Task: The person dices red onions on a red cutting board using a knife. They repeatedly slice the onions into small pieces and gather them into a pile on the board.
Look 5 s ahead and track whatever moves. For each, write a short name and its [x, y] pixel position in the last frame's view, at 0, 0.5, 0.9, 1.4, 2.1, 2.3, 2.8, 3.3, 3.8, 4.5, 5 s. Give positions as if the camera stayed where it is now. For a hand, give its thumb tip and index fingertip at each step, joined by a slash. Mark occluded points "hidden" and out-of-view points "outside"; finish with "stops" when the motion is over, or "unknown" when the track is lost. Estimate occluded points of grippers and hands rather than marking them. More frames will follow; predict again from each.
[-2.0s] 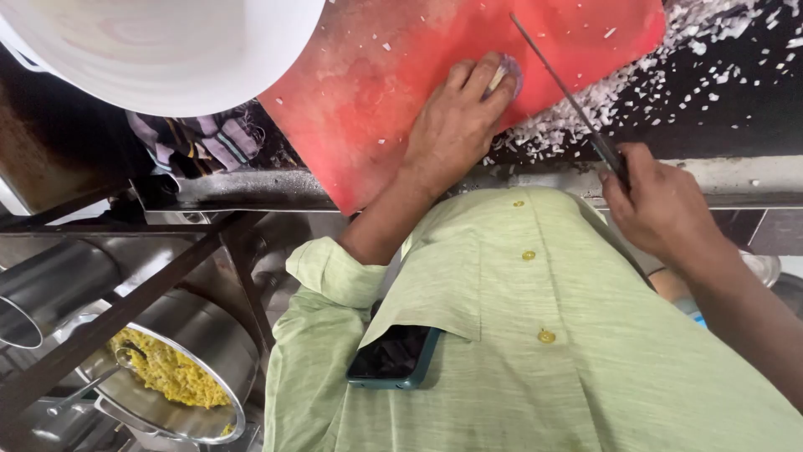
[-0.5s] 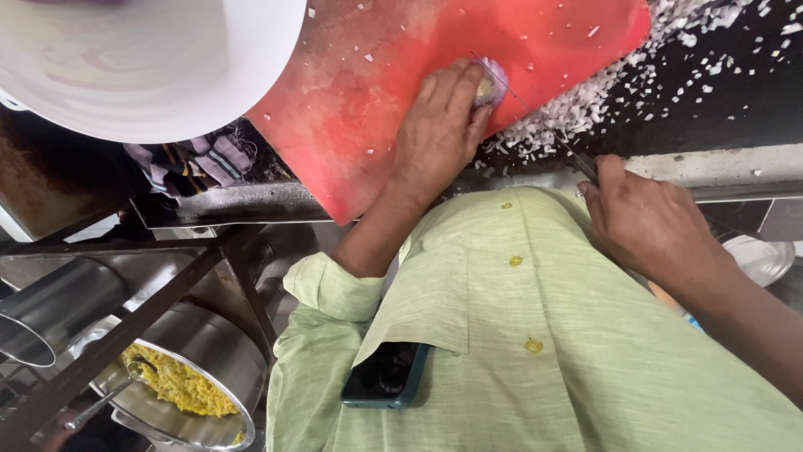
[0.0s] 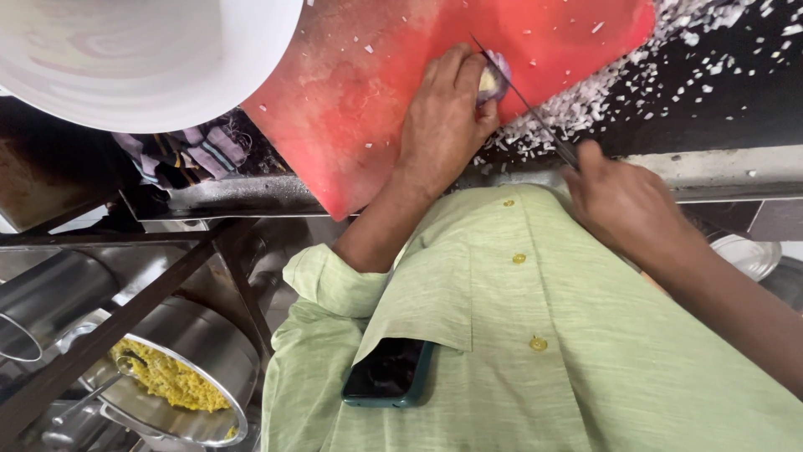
blue-handled kitchen knife: [537, 118] [546, 128] [518, 103] [511, 95] [532, 122] [512, 93] [579, 90] [551, 88] [546, 125] [540, 119] [530, 116]
left hand: [485, 102]/[477, 58] [485, 104]/[477, 60] [486, 102]/[477, 60] [486, 97]/[473, 60] [483, 95]/[472, 61] [486, 93]/[473, 58] [477, 107]/[506, 44] [489, 114]/[463, 68] [479, 109]/[483, 74] [480, 101]/[476, 67] [478, 98]/[471, 64]
right hand: [565, 177]/[592, 166] [585, 196]/[615, 183] [545, 154]/[567, 143] [537, 147]/[559, 136] [556, 175]/[582, 164] [534, 147]/[555, 131] [578, 152]/[603, 149] [564, 152]/[590, 145] [572, 184]/[597, 173] [570, 185]/[598, 174] [558, 179]/[584, 170]

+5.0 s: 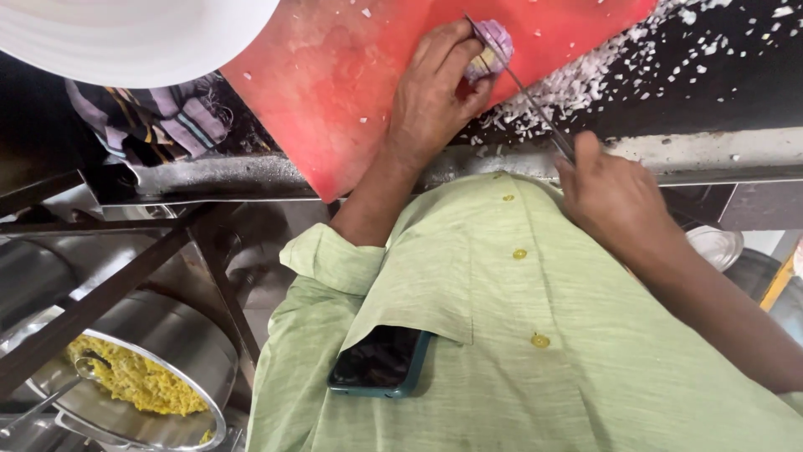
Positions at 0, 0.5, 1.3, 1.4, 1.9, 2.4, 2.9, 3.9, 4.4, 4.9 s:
blue-handled kitchen knife: [531, 100] [537, 84] [522, 91] [520, 92] [508, 79] [594, 84] [538, 91] [543, 104] [548, 107] [546, 111]
peeled red onion: [488, 50] [481, 51] [488, 50] [487, 50] [484, 47] [487, 63] [523, 58] [533, 61] [527, 50] [529, 57]
left hand: [481, 80]/[476, 43] [487, 88]/[462, 28] [479, 81]/[471, 30] [479, 80]/[469, 30] [488, 94]/[470, 34] [452, 78]/[480, 32] [523, 113]/[517, 29] [517, 85]/[529, 58] [512, 82]/[523, 53] [518, 82]/[523, 55]
right hand: [558, 165]/[583, 156] [555, 154]/[583, 144] [544, 163]/[568, 149] [543, 162]/[569, 148] [524, 134]/[547, 120] [579, 155]/[599, 157] [537, 159]/[558, 152] [549, 164]/[574, 158] [567, 179]/[593, 172] [550, 162]/[578, 154]

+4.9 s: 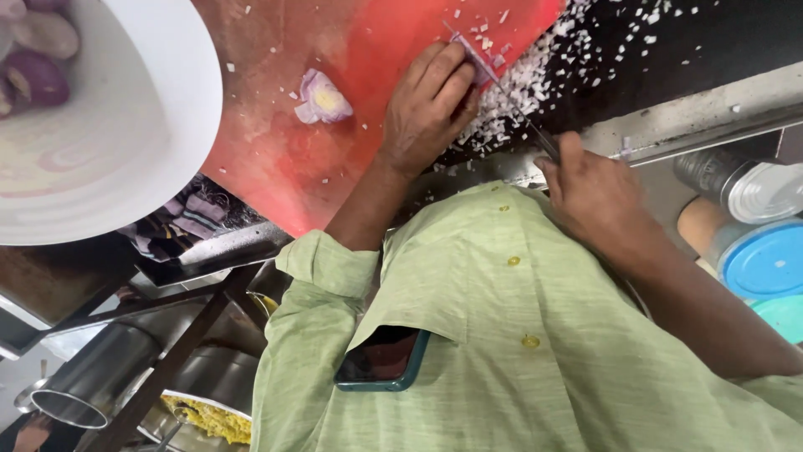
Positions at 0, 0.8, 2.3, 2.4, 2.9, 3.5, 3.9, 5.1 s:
blue-handled kitchen knife: [514, 105] [518, 94] [514, 78] [519, 82] [509, 74] [497, 72] [522, 28] [517, 86]
peeled red onion: [474, 65] [476, 58] [476, 58] [475, 48] [470, 57] [467, 54] [461, 50] [459, 55]
left hand: [474, 88]/[469, 65] [468, 82]/[465, 56] [472, 78]/[465, 54] [469, 81]/[463, 52] [470, 75]/[463, 52] [465, 78]/[461, 50] [473, 65]/[449, 39] [467, 71]/[451, 37]
right hand: [530, 152]/[557, 138] [546, 161]/[573, 148] [533, 132]/[557, 118] [543, 151]/[571, 136] [526, 131]/[554, 119] [516, 124]/[539, 110] [544, 78]/[574, 70] [535, 143]/[560, 137]

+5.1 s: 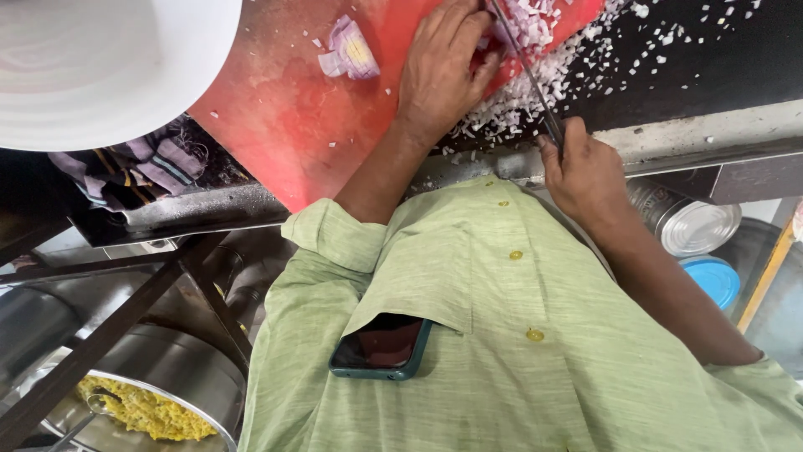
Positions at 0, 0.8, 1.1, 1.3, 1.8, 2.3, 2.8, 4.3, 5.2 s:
blue-handled kitchen knife: [532, 80] [533, 83] [518, 72] [520, 76] [588, 111] [538, 88] [539, 90] [518, 91] [512, 91]
peeled red onion: [489, 35] [492, 32] [493, 29] [494, 30] [498, 31] [501, 33] [505, 49] [500, 70] [494, 65]
left hand: [492, 54]/[484, 15] [489, 52]/[482, 17] [490, 49]/[483, 10] [472, 39]/outside [490, 43]/[505, 32] [489, 57]/[494, 36] [498, 74]/[501, 51] [488, 71]/[494, 58] [481, 70]/[485, 58]
right hand: [541, 140]/[564, 137] [545, 147]/[570, 145] [538, 140]/[562, 131] [537, 137]/[564, 132] [581, 179]/[605, 178] [554, 156]/[577, 150] [545, 153]/[573, 144] [547, 147]/[567, 138] [549, 138]/[566, 130]

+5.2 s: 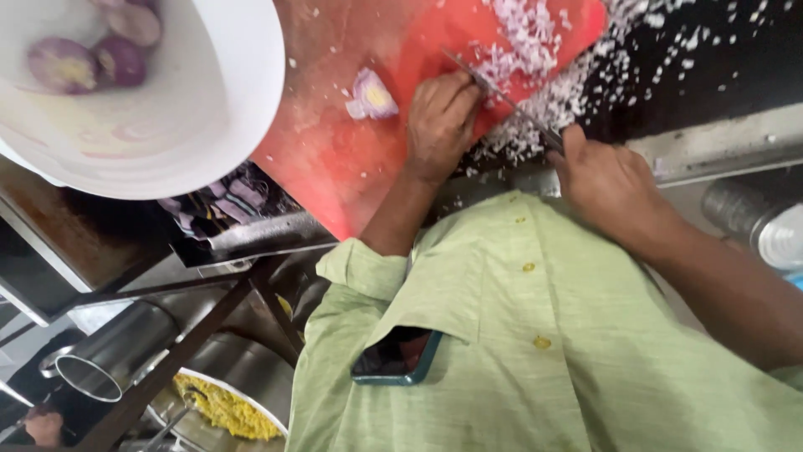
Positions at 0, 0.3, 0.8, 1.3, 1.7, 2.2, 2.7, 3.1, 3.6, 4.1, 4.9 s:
blue-handled kitchen knife: [512, 107] [505, 88] [495, 85] [511, 96] [500, 89] [497, 92] [508, 92] [499, 88] [510, 84] [505, 86] [495, 94]
left hand: [474, 93]/[474, 83] [472, 93]/[473, 82] [473, 94]/[474, 85] [476, 94]/[472, 80] [472, 94]/[471, 85] [469, 97]/[470, 82] [473, 95]/[474, 82] [472, 91]/[469, 81] [472, 91]/[467, 83] [466, 93]/[463, 88] [464, 105]/[460, 97]
right hand: [553, 148]/[570, 138] [557, 145]/[571, 137] [544, 141]/[561, 129] [548, 145]/[563, 132] [547, 148]/[564, 132] [544, 140]/[560, 131] [545, 142]/[564, 126] [540, 137]/[562, 122] [543, 137]/[568, 121] [538, 137]/[565, 120] [527, 136]/[551, 124]

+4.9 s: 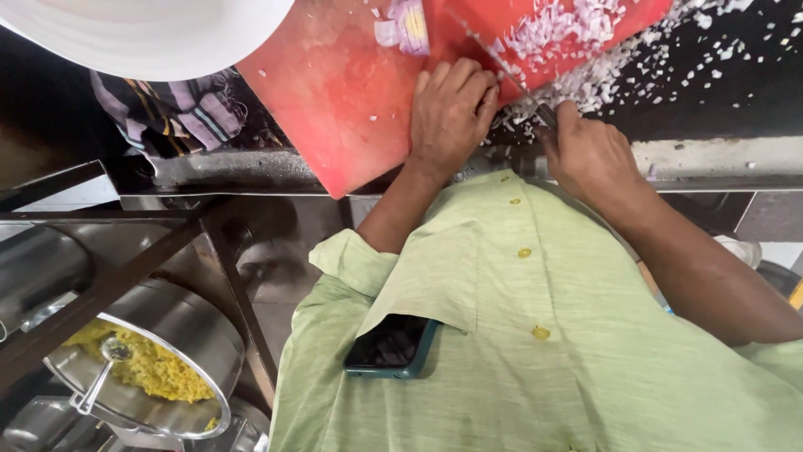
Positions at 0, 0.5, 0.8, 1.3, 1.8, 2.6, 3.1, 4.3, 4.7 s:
blue-handled kitchen knife: [519, 84] [537, 68] [544, 79] [526, 96] [520, 91] [544, 111] outside outside [556, 5]
red onion half: [404, 25] [404, 25] [404, 25] [404, 25] [404, 25] [404, 25] [404, 25] [410, 34] [477, 25]
left hand: [494, 89]/[492, 80] [493, 84]/[488, 74] [499, 81]/[493, 50] [489, 80]/[487, 67] [489, 77]/[487, 67] [475, 39]/[473, 25] [379, 90]/[337, 65] [419, 70]/[397, 30] [478, 57]/[473, 17]
right hand: [544, 134]/[568, 126] [547, 130]/[573, 125] [556, 144]/[583, 141] [548, 146]/[573, 141] [544, 145]/[569, 139] [563, 165]/[580, 148] [678, 30]/[699, 33] [425, 23]/[432, 2] [539, 67]/[551, 56]

